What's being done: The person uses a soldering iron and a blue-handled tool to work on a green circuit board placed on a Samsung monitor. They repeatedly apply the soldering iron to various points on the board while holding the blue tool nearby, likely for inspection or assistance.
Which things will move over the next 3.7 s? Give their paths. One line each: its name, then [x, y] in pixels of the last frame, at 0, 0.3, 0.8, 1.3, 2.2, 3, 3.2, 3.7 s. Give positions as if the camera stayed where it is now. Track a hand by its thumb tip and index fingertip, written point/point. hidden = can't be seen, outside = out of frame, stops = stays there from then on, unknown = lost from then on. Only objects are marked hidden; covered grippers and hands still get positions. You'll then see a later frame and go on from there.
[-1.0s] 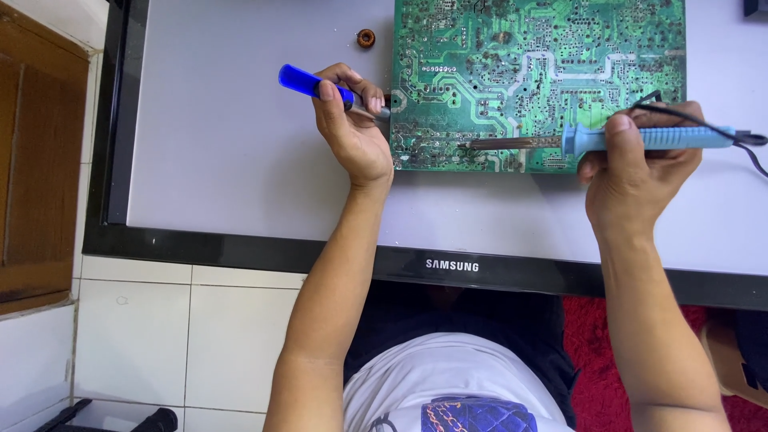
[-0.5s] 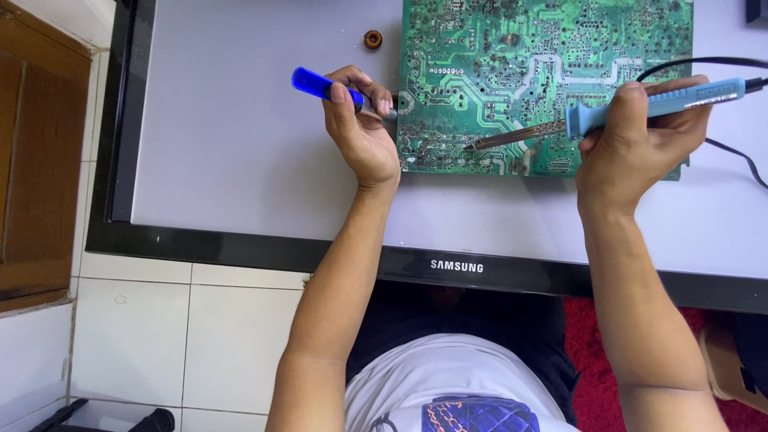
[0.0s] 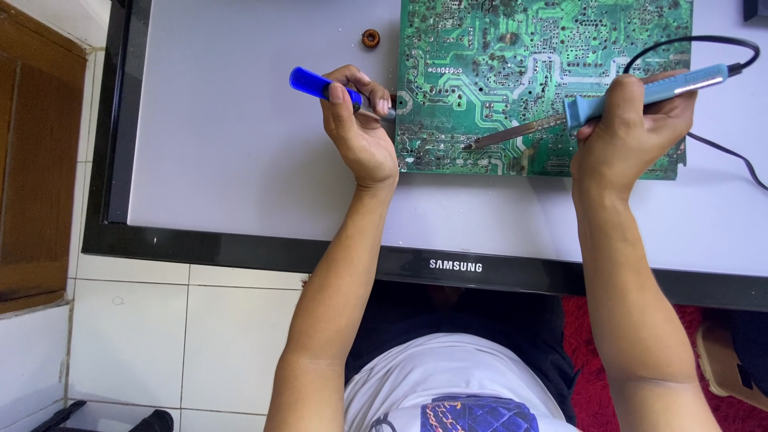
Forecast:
light blue soldering iron: [600, 107] [586, 87] [537, 21] [516, 24] [505, 30] [508, 35] [511, 36] [557, 58]
right hand: [627, 82]/[640, 95] [591, 42]/[607, 46] outside/[566, 19] outside/[543, 26] [518, 3]/[533, 26] [505, 1]/[526, 13] [512, 4]/[531, 13] [570, 23]/[579, 33]

